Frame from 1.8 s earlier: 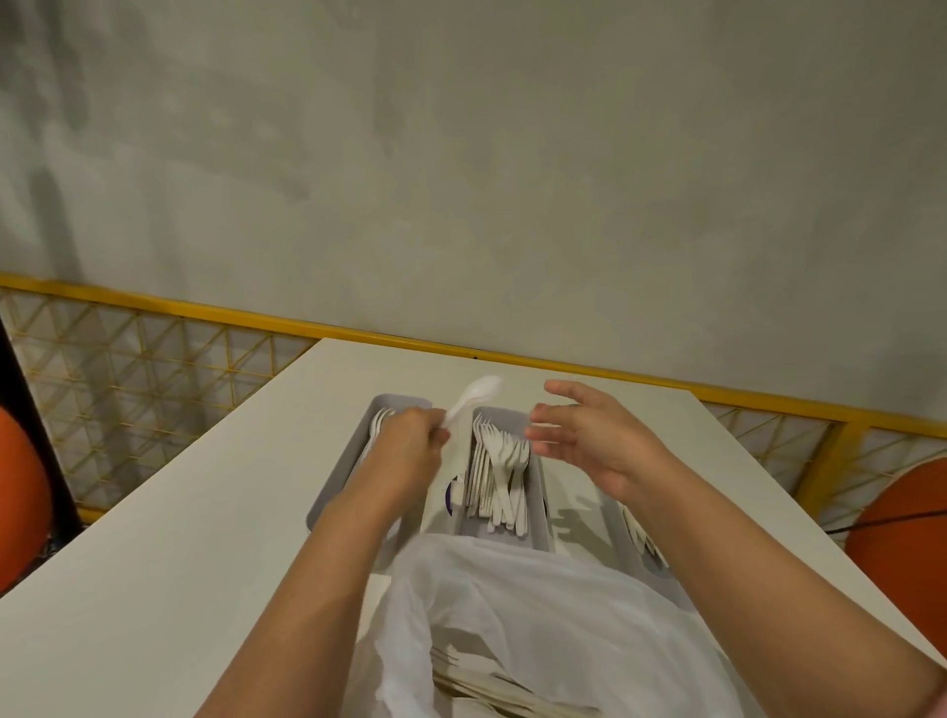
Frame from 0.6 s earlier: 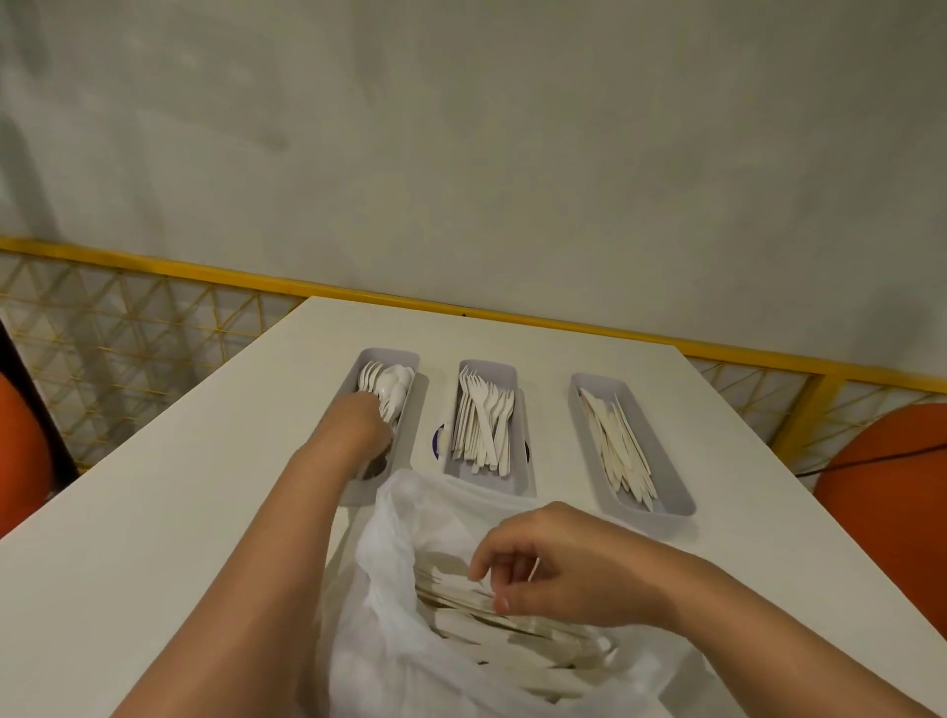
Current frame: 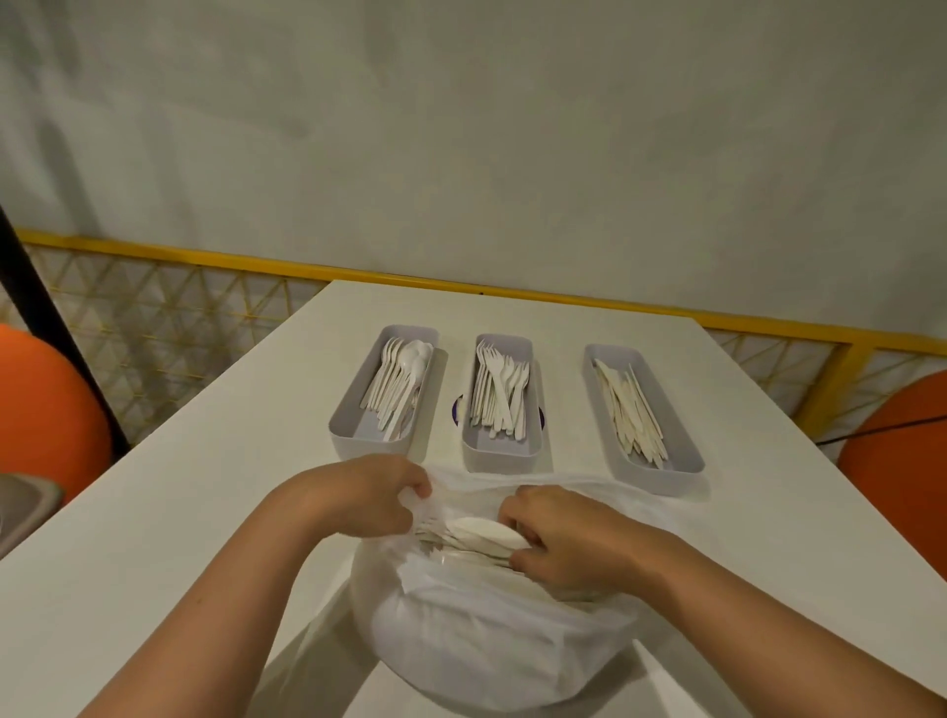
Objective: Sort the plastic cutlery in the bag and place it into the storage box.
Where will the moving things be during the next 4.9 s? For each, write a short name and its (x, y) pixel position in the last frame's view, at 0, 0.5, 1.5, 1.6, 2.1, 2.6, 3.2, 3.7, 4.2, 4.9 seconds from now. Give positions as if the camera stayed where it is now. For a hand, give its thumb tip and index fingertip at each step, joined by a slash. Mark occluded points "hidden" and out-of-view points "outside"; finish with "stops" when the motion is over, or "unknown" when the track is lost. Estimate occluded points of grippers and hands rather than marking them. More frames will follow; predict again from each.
white plastic bag: (496, 600) (495, 582) (499, 587) (500, 588) (496, 582) (493, 581) (496, 558) stops
bunch of plastic forks and knives: (485, 537) (481, 533) (501, 525) (499, 526) (510, 484) (572, 442) (572, 418) (576, 423) (610, 375) (614, 368)
white plastic fork: hidden hidden hidden hidden hidden (534, 406) (536, 360) (489, 352) (502, 368) (521, 391)
left hand: (411, 513)/(438, 490) (412, 469)/(456, 419) (387, 482)/(440, 456) (392, 482)/(442, 455) (375, 494)/(432, 470) (393, 505)/(431, 498) (504, 380)/(523, 393) (488, 345)/(503, 361) (496, 355)/(500, 375) (526, 363)/(521, 358)
right hand: (504, 559)/(516, 551) (484, 563)/(483, 526) (502, 566)/(492, 563) (501, 568)/(489, 565) (496, 514)/(480, 474) (539, 445)/(537, 467) (536, 391)/(527, 403) (532, 405)/(525, 413) (568, 351)/(569, 358) (585, 338)/(568, 333)

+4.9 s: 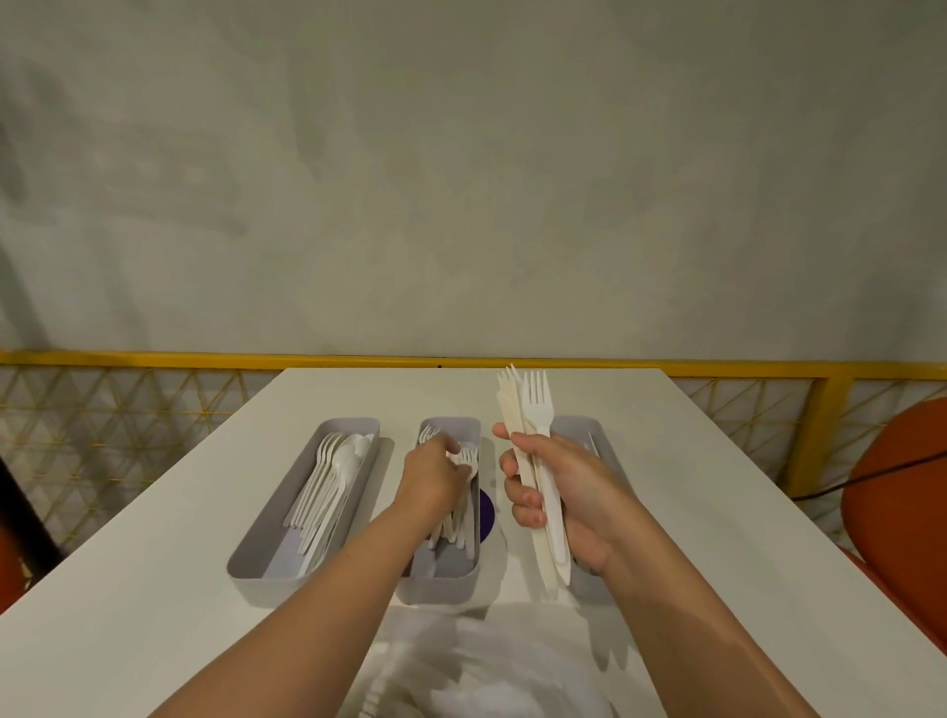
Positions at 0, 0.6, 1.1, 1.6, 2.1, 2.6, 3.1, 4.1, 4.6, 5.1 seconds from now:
bunch of plastic forks and knives: (542, 466) (545, 468) (589, 447) (681, 422) (667, 419) (651, 430) (651, 428) (628, 438) (632, 409) (616, 417)
white plastic fork: (462, 489) (474, 518) hidden hidden hidden hidden hidden hidden hidden hidden
pair of cream plastic knives: hidden (528, 475) (548, 421) (562, 431) (594, 483) (619, 514) (619, 514) (619, 514) hidden hidden
pair of white plastic forks: hidden hidden hidden hidden (622, 380) (595, 390) (565, 413) (558, 405) (564, 403) (544, 380)
left hand: (464, 456)/(459, 449) (512, 407)/(514, 439) (528, 379)/(546, 395) (556, 410)/(565, 423) (591, 453)/(596, 466) (583, 342)/(612, 372) (561, 360)/(571, 361) (581, 361)/(590, 356) (570, 345)/(594, 365) (543, 337)/(565, 345)
right hand: (504, 435)/(488, 429) (506, 438)/(491, 417) (542, 414)/(530, 389) (646, 399)/(634, 377) (623, 390)/(614, 392) (607, 392)/(591, 396) (605, 390)/(600, 407) (597, 371)/(567, 372) (581, 382)/(564, 391) (574, 396)/(564, 419)

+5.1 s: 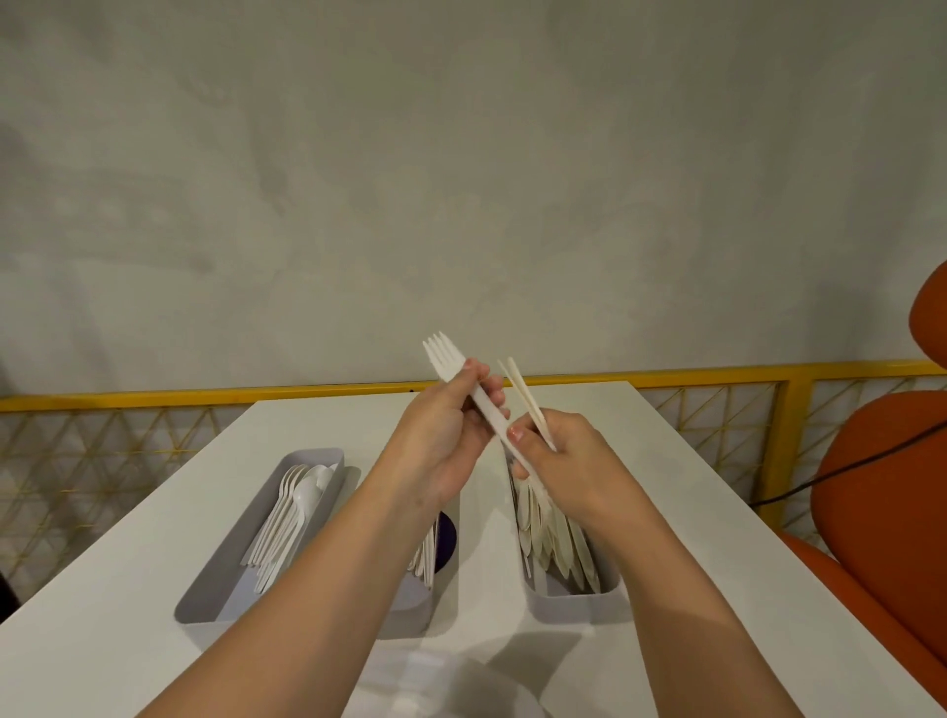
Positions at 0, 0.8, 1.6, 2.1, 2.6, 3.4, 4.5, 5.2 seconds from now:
white plastic bag: (444, 687) (444, 687) (444, 687) (444, 687) (444, 687) outside outside outside
bunch of plastic forks and knives: (545, 437) (565, 450) (570, 453) (557, 487) (543, 514) (528, 543) stops
pair of white plastic forks: (482, 403) (403, 484) (409, 517) stops
bunch of mixed plastic cutlery: hidden hidden hidden hidden hidden outside outside (377, 680)
left hand: (479, 361)/(500, 368) (413, 484)/(402, 502) (569, 484)/(589, 528) (528, 532)/(520, 515) (531, 541)/(519, 506) outside outside/(345, 624) outside/(278, 553)
right hand: (510, 417)/(502, 440) (544, 374)/(513, 399) (564, 380)/(525, 398) (552, 476)/(556, 497) (529, 512)/(537, 490) outside outside (410, 717)/(380, 695)

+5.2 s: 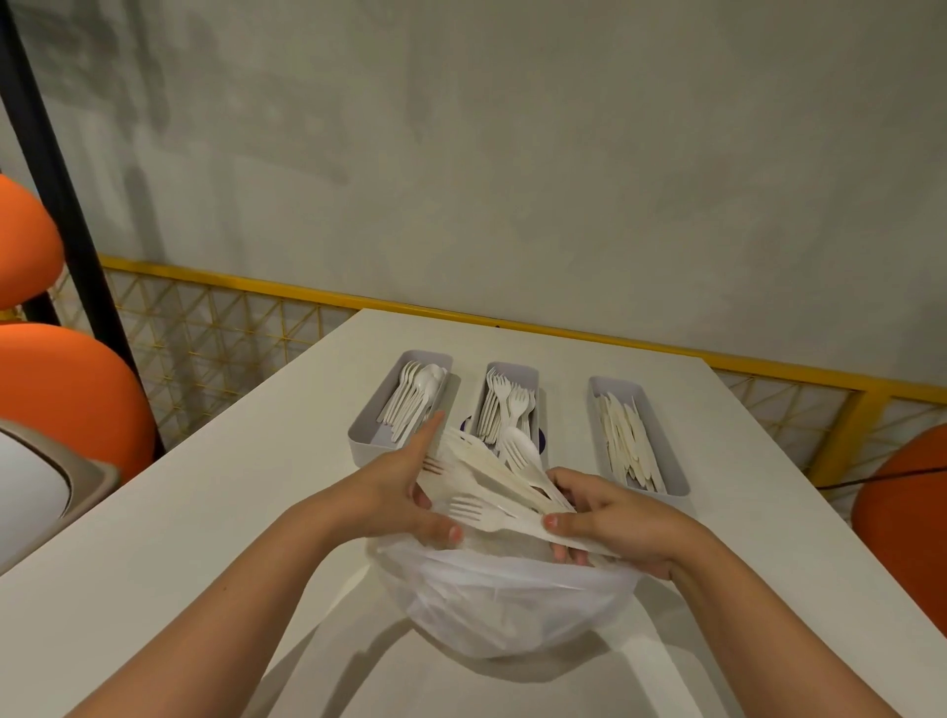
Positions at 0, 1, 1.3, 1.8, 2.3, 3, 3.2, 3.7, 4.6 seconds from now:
white plastic bag: (500, 589) (524, 552) stops
bunch of mixed plastic cutlery: (518, 496) (532, 449) (534, 449) (581, 404) (594, 397) (607, 416) (611, 416) (619, 418) (647, 390)
pair of white plastic forks: (500, 518) (489, 428) (487, 426) (468, 393) (510, 410) (530, 413) stops
pair of cream plastic knives: hidden hidden hidden hidden hidden (604, 376) (601, 374) (600, 383) (627, 399)
left hand: (469, 533)/(446, 402) (463, 376)/(502, 380) (490, 395)/(510, 393) (468, 368)/(481, 373) (507, 404)/(473, 370) (559, 342)/(590, 320) (571, 362)/(584, 346) (555, 352)/(570, 363) (631, 423)/(630, 440)
right hand: (540, 523)/(520, 505) (505, 458)/(490, 446) (506, 443)/(492, 437) (559, 397)/(555, 401) (570, 386)/(562, 389) (573, 393)/(569, 394) (575, 396)/(569, 394) (594, 392)/(580, 394) (621, 380)/(608, 362)

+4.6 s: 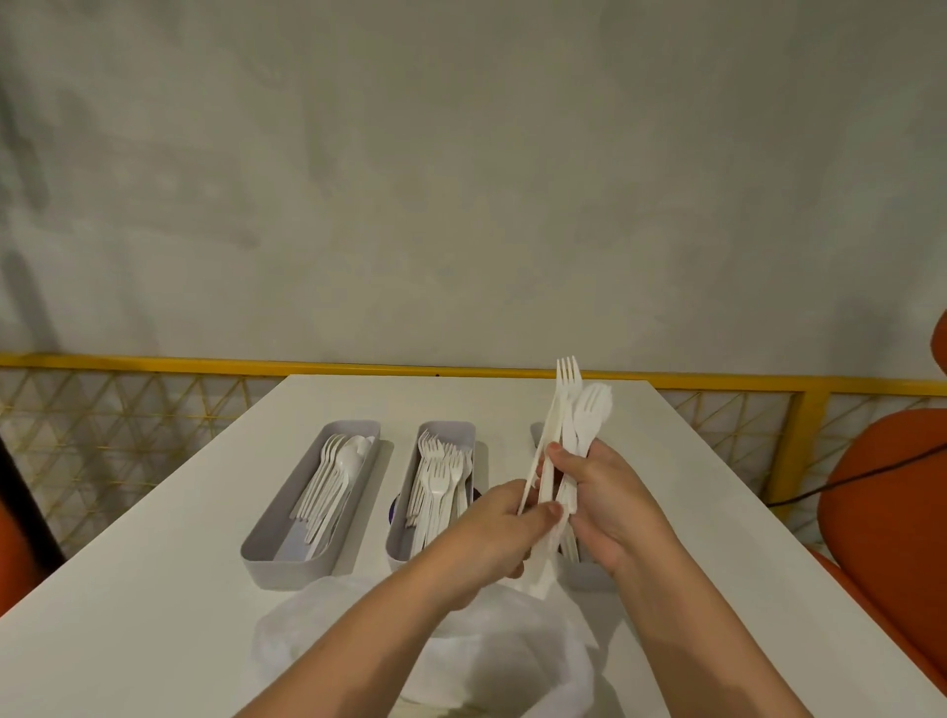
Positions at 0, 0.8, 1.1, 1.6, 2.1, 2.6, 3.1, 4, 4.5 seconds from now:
bunch of mixed plastic cutlery: (574, 452) (617, 444) (609, 447) (591, 457) hidden hidden hidden hidden hidden
pair of cream plastic knives: (540, 481) (582, 498) (578, 488) (577, 518) (577, 518) hidden hidden hidden hidden
pair of white plastic forks: (567, 407) (597, 405) (580, 407) (556, 417) (528, 444) (539, 435) (503, 413) (447, 461) (456, 480)
white plastic spoon: hidden hidden hidden hidden (584, 449) (585, 450) (568, 462) stops
left hand: (559, 497)/(560, 517) (546, 497)/(574, 502) (590, 497)/(598, 497) (535, 374)/(561, 398) (564, 385)/(553, 401) (525, 390)/(536, 396) (512, 386)/(526, 401) (443, 469)/(442, 480) (456, 470)/(443, 461)
right hand: (544, 444)/(529, 423) (601, 415)/(581, 424) (588, 417)/(568, 428) (569, 429)/(552, 439) (562, 427)/(539, 434) (562, 421)/(539, 414) (526, 448)/(534, 459) (557, 441)/(530, 444) (560, 444)/(545, 435)

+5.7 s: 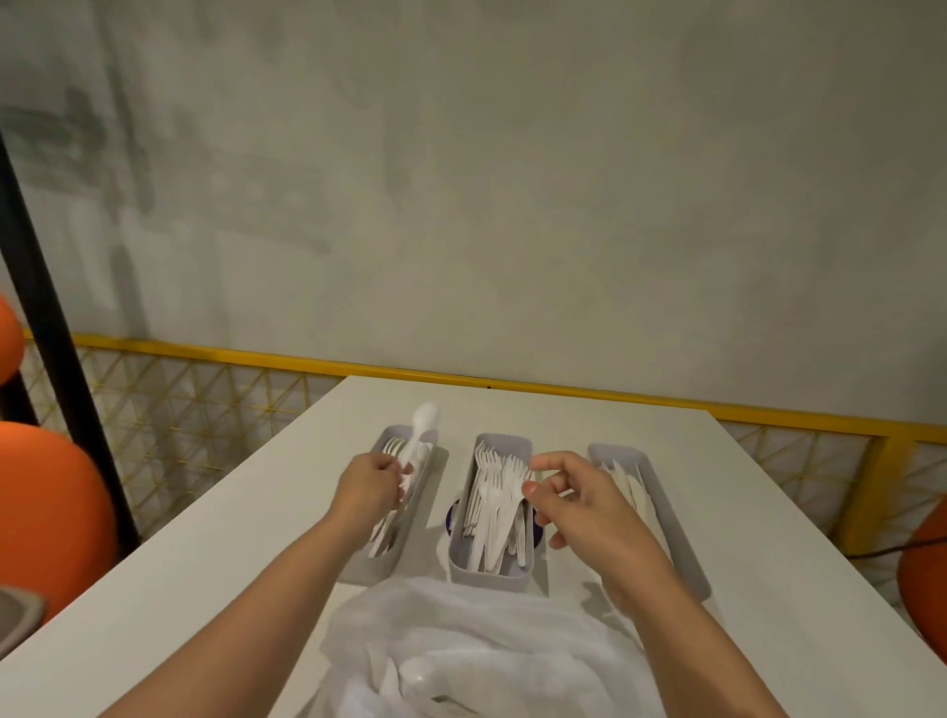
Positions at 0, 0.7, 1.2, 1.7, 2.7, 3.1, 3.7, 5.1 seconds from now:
white plastic bag: (481, 656) (481, 656) (443, 663) (462, 651) outside outside outside outside
white plastic spoon: (407, 462) (407, 477) (398, 490) (398, 490) (398, 490) (398, 490) (398, 490) hidden
bunch of plastic spoons and knives: hidden hidden hidden hidden (502, 616) (524, 574) (486, 580) (407, 534)
left hand: (389, 468)/(407, 484) (403, 483)/(399, 469) (455, 628)/(456, 644) (410, 648)/(451, 572) (390, 627)/(447, 567) (424, 607)/(462, 583) (470, 510)/(499, 530) (407, 512)/(436, 501)
right hand: (523, 476)/(519, 461) (488, 550)/(480, 547) (461, 699)/(438, 666) outside/(459, 688) (501, 648)/(490, 645) (496, 567)/(489, 578) (463, 555)/(438, 556) (426, 539)/(404, 492)

